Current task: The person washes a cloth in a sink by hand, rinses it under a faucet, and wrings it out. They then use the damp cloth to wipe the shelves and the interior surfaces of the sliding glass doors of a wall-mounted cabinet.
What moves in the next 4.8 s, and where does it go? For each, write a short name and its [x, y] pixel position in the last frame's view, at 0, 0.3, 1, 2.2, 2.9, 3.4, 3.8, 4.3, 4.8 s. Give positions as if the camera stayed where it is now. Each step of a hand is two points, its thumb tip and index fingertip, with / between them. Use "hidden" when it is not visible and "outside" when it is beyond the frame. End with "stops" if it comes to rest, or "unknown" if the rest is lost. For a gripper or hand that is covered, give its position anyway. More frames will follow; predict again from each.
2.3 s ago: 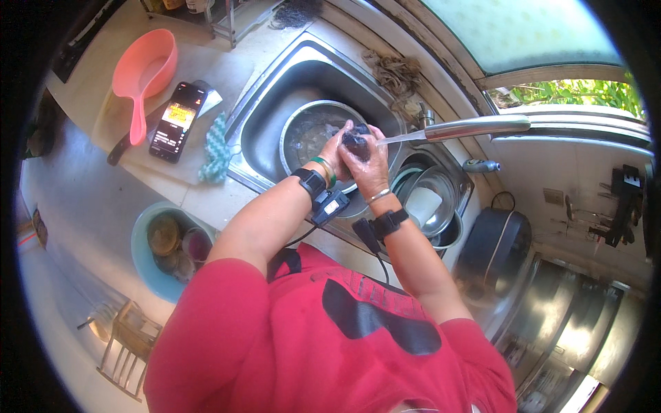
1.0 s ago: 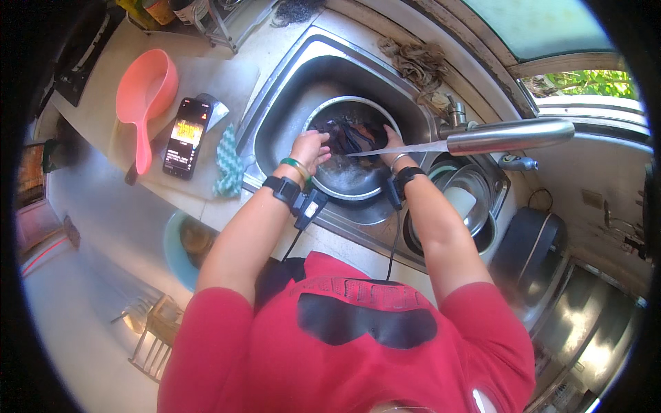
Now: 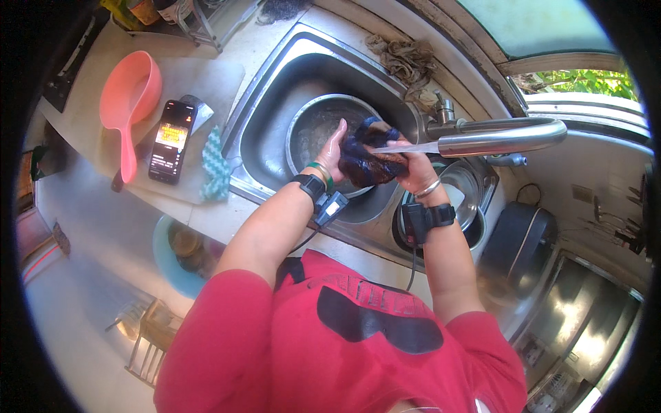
dark blue and orange striped cloth: [370, 155] [362, 152] [357, 149] [341, 128] [310, 109] [315, 111] [311, 115] [329, 132] [376, 162]
wide stainless steel basin: [333, 141] [333, 141] [333, 141] [333, 141] [344, 143] [382, 131] [349, 158] [325, 183] [325, 183]
left hand: [345, 118]/[374, 134] [355, 121]/[376, 132] [338, 125]/[338, 130] [330, 111]/[346, 109] [288, 94]/[311, 87] [293, 93]/[317, 85] [291, 96]/[310, 88] [315, 116]/[334, 111] [349, 137]/[362, 135]
right hand: [394, 141]/[379, 134] [347, 170]/[364, 127] [368, 117]/[364, 133] [395, 122]/[394, 129] [380, 150]/[378, 152] [417, 139]/[424, 108] [367, 170]/[364, 171] [360, 172]/[355, 172] [392, 150]/[362, 139]

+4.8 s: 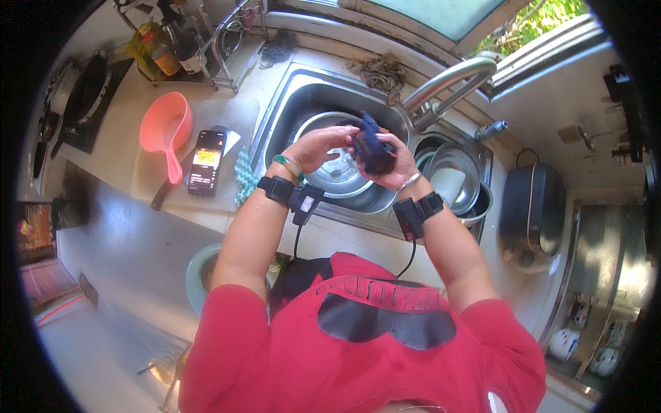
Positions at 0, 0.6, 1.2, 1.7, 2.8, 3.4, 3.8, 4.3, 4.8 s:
dark blue and orange striped cloth: [373, 148] [366, 147] [350, 121] [380, 130] [376, 144] [363, 146] [353, 141] [328, 121] [302, 128]
left hand: [347, 131]/[359, 132] [366, 112]/[371, 114] [359, 116]/[335, 108] [343, 94]/[355, 106] [381, 110]/[380, 106] [361, 110]/[358, 110] [350, 118]/[340, 115] [333, 103]/[334, 107] [303, 106]/[307, 108]
right hand: [382, 134]/[359, 134] [390, 142]/[357, 149] [345, 152]/[359, 123] [398, 123]/[356, 127] [392, 143]/[361, 147] [352, 157]/[356, 147] [349, 161]/[360, 142] [371, 156]/[373, 161] [368, 148]/[367, 147]

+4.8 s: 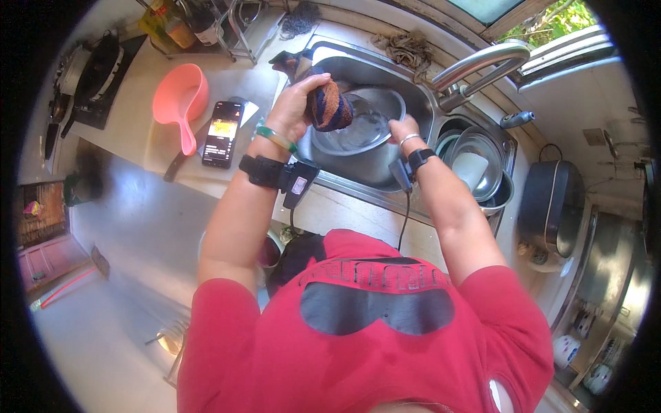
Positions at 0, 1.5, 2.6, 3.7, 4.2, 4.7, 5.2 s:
dark blue and orange striped cloth: [323, 100] [331, 105] [473, 282] [479, 365] [489, 368] [511, 384] [501, 365]
wide stainless steel basin: [360, 122] [368, 138] [377, 131] stops
left hand: [324, 77]/[329, 80] [325, 77]/[340, 84] [477, 295]/[485, 258] [486, 370]/[503, 354] [516, 355]/[522, 344] [526, 384]/[532, 376] [512, 384]/[505, 382]
right hand: [390, 124]/[389, 123] [392, 161]/[401, 156] [461, 303]/[475, 283] [485, 370]/[490, 361] [496, 381]/[500, 371] [513, 385]/[520, 390] [505, 371]/[507, 365]

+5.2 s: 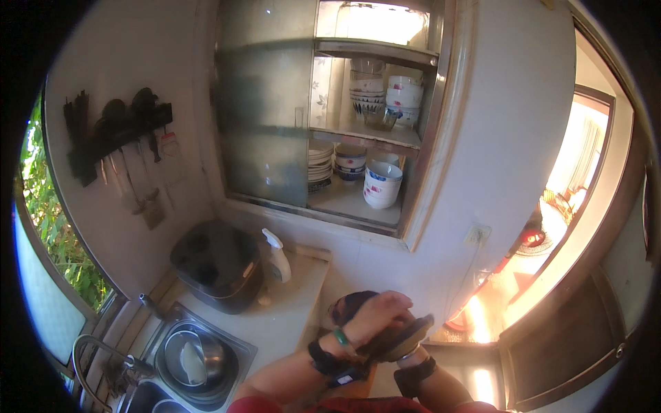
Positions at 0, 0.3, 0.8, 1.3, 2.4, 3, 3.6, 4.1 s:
dark blue and orange striped cloth: [377, 325] [368, 329] [339, 324] [374, 306] [386, 196] [363, 155] [341, 150] [353, 156]
left hand: [404, 298]/[407, 303] [374, 307]/[374, 314] [366, 325]/[353, 301] [348, 317]/[352, 290] [347, 172]/[362, 173] [381, 150]/[376, 146] [361, 145]/[356, 145] [359, 145]/[355, 141]
right hand: [393, 306]/[383, 309] [384, 312]/[371, 309] [361, 315]/[342, 299] [363, 307]/[371, 294] [393, 209]/[383, 202] [427, 176]/[430, 173] [424, 182]/[429, 178] [428, 181]/[429, 179]

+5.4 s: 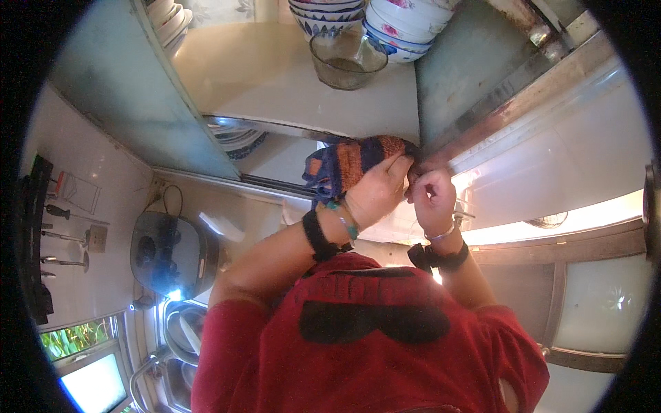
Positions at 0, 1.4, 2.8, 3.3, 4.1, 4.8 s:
dark blue and orange striped cloth: [351, 165] [339, 167] outside [207, 3] [205, 3] [419, 3]
left hand: [400, 176]/[408, 160] [370, 161]/[376, 153] [183, 58]/[130, 34] [186, 48]/[135, 34] [194, 46]/[140, 36] [177, 72]/[137, 37]

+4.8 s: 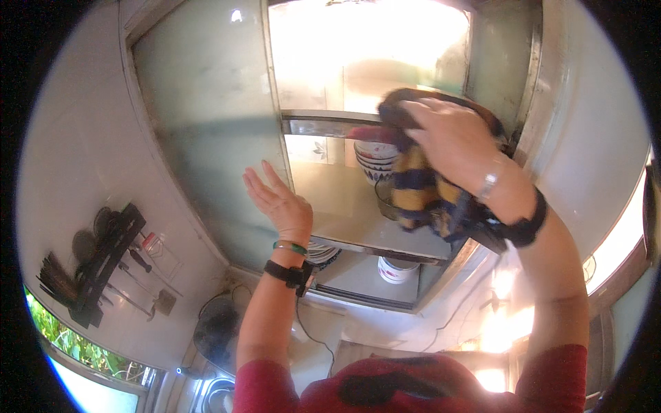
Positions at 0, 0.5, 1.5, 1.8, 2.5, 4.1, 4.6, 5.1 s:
dark blue and orange striped cloth: [434, 165] [384, 159] [428, 100] [444, 107] [349, 84] hidden [318, 92] [408, 96]
left hand: [287, 196]/[265, 163] [287, 194]/[259, 162] [288, 196]/[267, 162] [286, 199]/[264, 163] [301, 201]/[275, 166] [317, 195]/[293, 157] [303, 199]/[280, 162] [295, 202]/[271, 165]
right hand: [413, 130]/[413, 113] [375, 126]/[383, 114] [431, 65]/[426, 41] [419, 96]/[426, 88] [324, 91]/[317, 92] [277, 68]/[270, 58] [277, 104]/[254, 91] [392, 91]/[384, 84]

